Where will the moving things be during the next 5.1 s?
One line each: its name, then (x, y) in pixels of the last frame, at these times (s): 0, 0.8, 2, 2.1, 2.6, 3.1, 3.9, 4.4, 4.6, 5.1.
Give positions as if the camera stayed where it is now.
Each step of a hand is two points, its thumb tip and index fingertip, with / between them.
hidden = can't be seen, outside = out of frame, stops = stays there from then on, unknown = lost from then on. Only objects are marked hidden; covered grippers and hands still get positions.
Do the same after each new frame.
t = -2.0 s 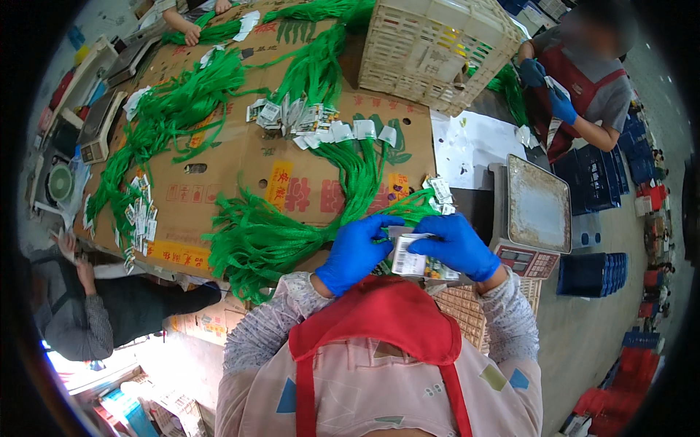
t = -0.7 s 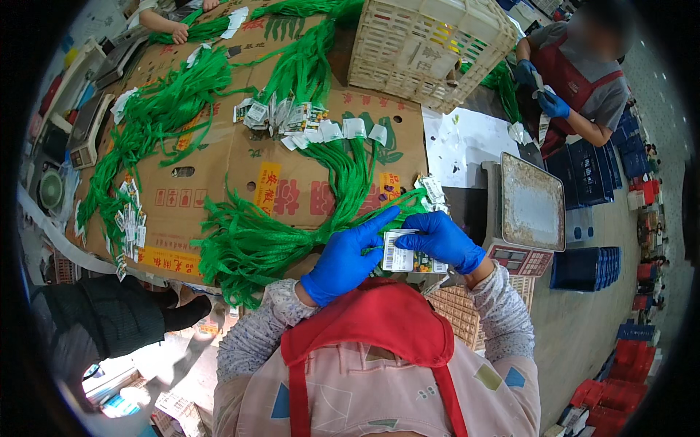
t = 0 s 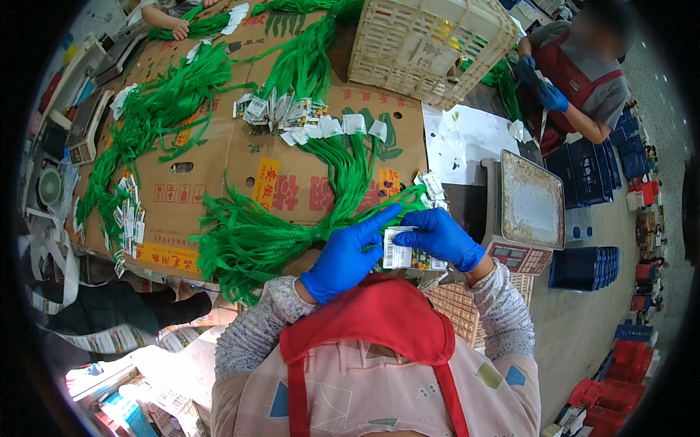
strip of printed barcode labels: (415, 256) (415, 260) (415, 257) (415, 257) (398, 249) (401, 243) (403, 258) (402, 268) stops
green mesh bag with white tag: (385, 239) (385, 243) (379, 248) (379, 248) (368, 246) (371, 242) (373, 246) (374, 241) (375, 242) (380, 234)
left hand: (382, 252)/(396, 210) (375, 252)/(396, 213) (371, 250)/(382, 212) (370, 250)/(380, 216) (360, 242)/(368, 237) (365, 241)/(369, 233) (369, 239)/(375, 234) (375, 233)/(383, 225) (372, 237)/(376, 226) (381, 247)/(385, 222)
right hand: (397, 241)/(393, 227) (398, 245)/(395, 230) (408, 258)/(405, 235) (409, 258)/(407, 235) (404, 253)/(409, 239) (402, 253)/(404, 232) (398, 257)/(402, 243) (388, 254)/(385, 244) (388, 248)/(386, 239) (385, 245)/(385, 236)

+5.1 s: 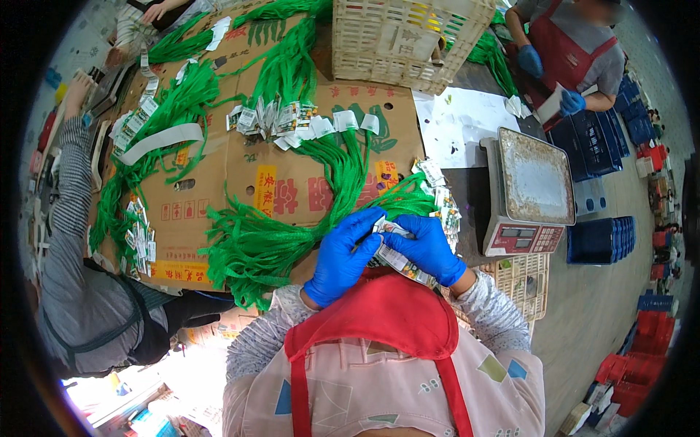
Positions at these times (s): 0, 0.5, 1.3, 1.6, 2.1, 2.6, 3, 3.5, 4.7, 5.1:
strip of printed barcode labels: (398, 258) (397, 260) (420, 250) (418, 249) (426, 241) (438, 222) (426, 216) (414, 217) stops
green mesh bag with white tag: (377, 228) (378, 227) (356, 221) (366, 228) (372, 236) (388, 255) stops
left hand: (380, 241)/(381, 215) (378, 238)/(383, 220) (348, 219)/(355, 212) (357, 228)/(362, 225) (366, 231)/(373, 208) (388, 262)/(410, 223) (411, 207)/(413, 194) (398, 202)/(403, 161) (400, 200)/(392, 196) (404, 198)/(399, 190)
right hand: (384, 238)/(385, 230) (382, 240)/(384, 229) (409, 240)/(412, 233) (405, 237)/(404, 225) (419, 228)/(409, 218) (433, 207)/(429, 200) (413, 202)/(412, 194) (409, 193)/(410, 183) stops

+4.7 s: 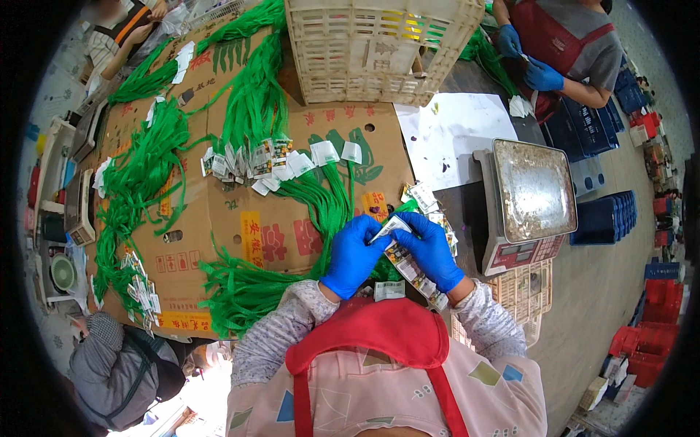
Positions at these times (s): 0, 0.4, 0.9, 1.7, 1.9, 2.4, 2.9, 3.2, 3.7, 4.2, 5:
strip of printed barcode labels: (404, 258) (407, 254) (408, 244) (428, 247) (421, 259) (415, 280) (409, 283) stops
green mesh bag with white tag: hidden hidden hidden (377, 196) (374, 221) (377, 247) (375, 264) (374, 261) (375, 264) stops
left hand: (390, 239)/(381, 236) (394, 237)/(388, 229) (384, 223)/(379, 201) (378, 214)/(379, 199) (370, 236)/(371, 223) (372, 259)/(380, 245) (375, 277)/(389, 261) (372, 276)/(385, 259) (373, 278)/(385, 261) (372, 279)/(387, 265) (374, 280)/(384, 268)
right hand: (395, 230)/(395, 225) (397, 227)/(396, 221) (406, 223)/(407, 214) (421, 231)/(419, 219) (409, 245)/(407, 233) (401, 266)/(401, 254) (388, 269)/(390, 256) stops

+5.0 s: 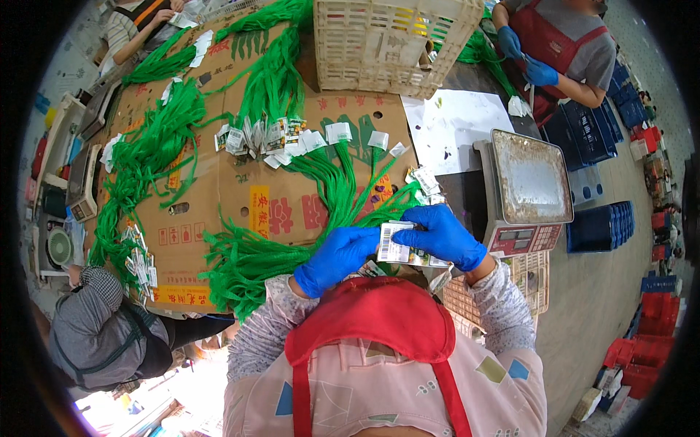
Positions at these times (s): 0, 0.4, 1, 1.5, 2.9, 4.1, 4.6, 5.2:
strip of printed barcode labels: (413, 255) (411, 252) (408, 253) (408, 255) (401, 256) (396, 258) (400, 257) (414, 254)
green mesh bag with white tag: (382, 235) (379, 243) (373, 240) (372, 239) (372, 232) (374, 237) (368, 239) (358, 237)
left hand: (380, 246)/(389, 237) (375, 242)/(375, 241) (365, 239)/(371, 235) (364, 239)/(367, 234) (367, 237)/(373, 227) (370, 241)/(372, 235) (365, 230)/(366, 222) (353, 222)/(350, 213)
right hand: (395, 240)/(397, 228) (404, 253)/(404, 234) (404, 249)/(404, 230) (404, 247)/(406, 231) (389, 239)/(387, 231) (386, 241)/(389, 235) (391, 249)/(397, 238) (404, 240)/(404, 229)

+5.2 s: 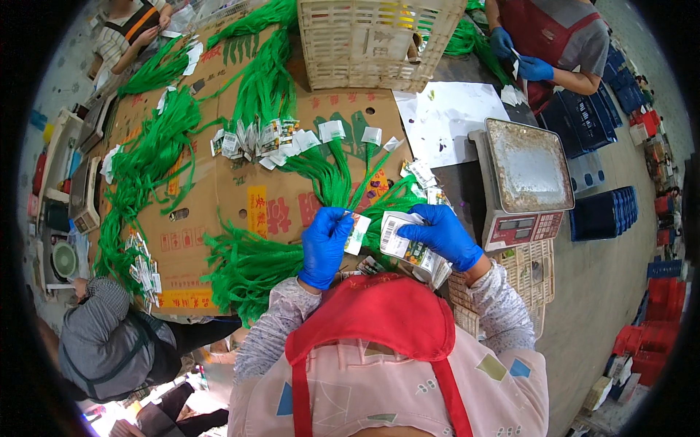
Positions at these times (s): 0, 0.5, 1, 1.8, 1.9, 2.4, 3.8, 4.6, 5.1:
strip of printed barcode labels: (412, 247) (401, 244) (406, 243) (427, 235) (425, 234) (419, 245) (408, 259) (415, 253) (410, 256)
green mesh bag with white tag: (393, 144) (393, 144) (393, 144) (395, 155) (387, 170) (380, 215) (378, 230) (371, 235) (370, 243)
left hand: (349, 218)/(346, 209) (384, 238)/(378, 210) (380, 226)/(373, 194) (385, 167)/(382, 171) (378, 182)/(379, 181) (375, 222)/(383, 212) (385, 238)/(382, 233) (364, 237)/(359, 199) (366, 237)/(372, 228)
right hand: (401, 234)/(401, 223) (388, 225)/(391, 221) (395, 218)/(394, 209) (422, 209)/(419, 201) (416, 208)/(414, 202) (406, 225)/(402, 212) (397, 233)/(397, 222) (405, 236)/(403, 225) (395, 244)/(391, 231)

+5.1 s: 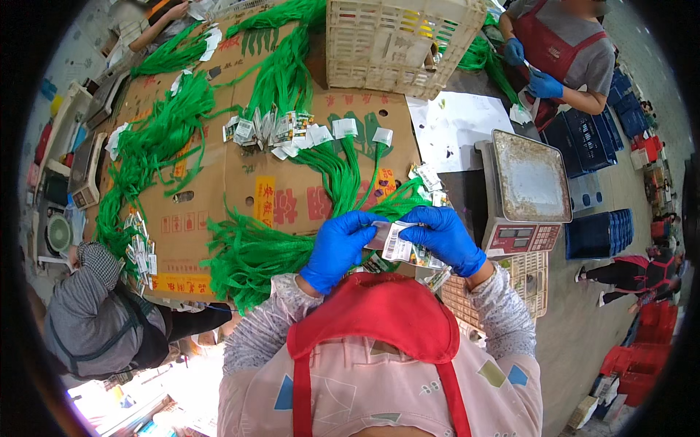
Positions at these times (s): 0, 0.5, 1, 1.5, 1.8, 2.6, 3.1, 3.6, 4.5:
right hand: (402, 239)/(399, 227) (403, 240)/(402, 228) (399, 232)/(406, 225) (397, 238)/(403, 232) (397, 237)/(400, 229) (395, 235)/(399, 225) (394, 235)/(399, 226) (409, 248)/(413, 228) (403, 250)/(410, 246)

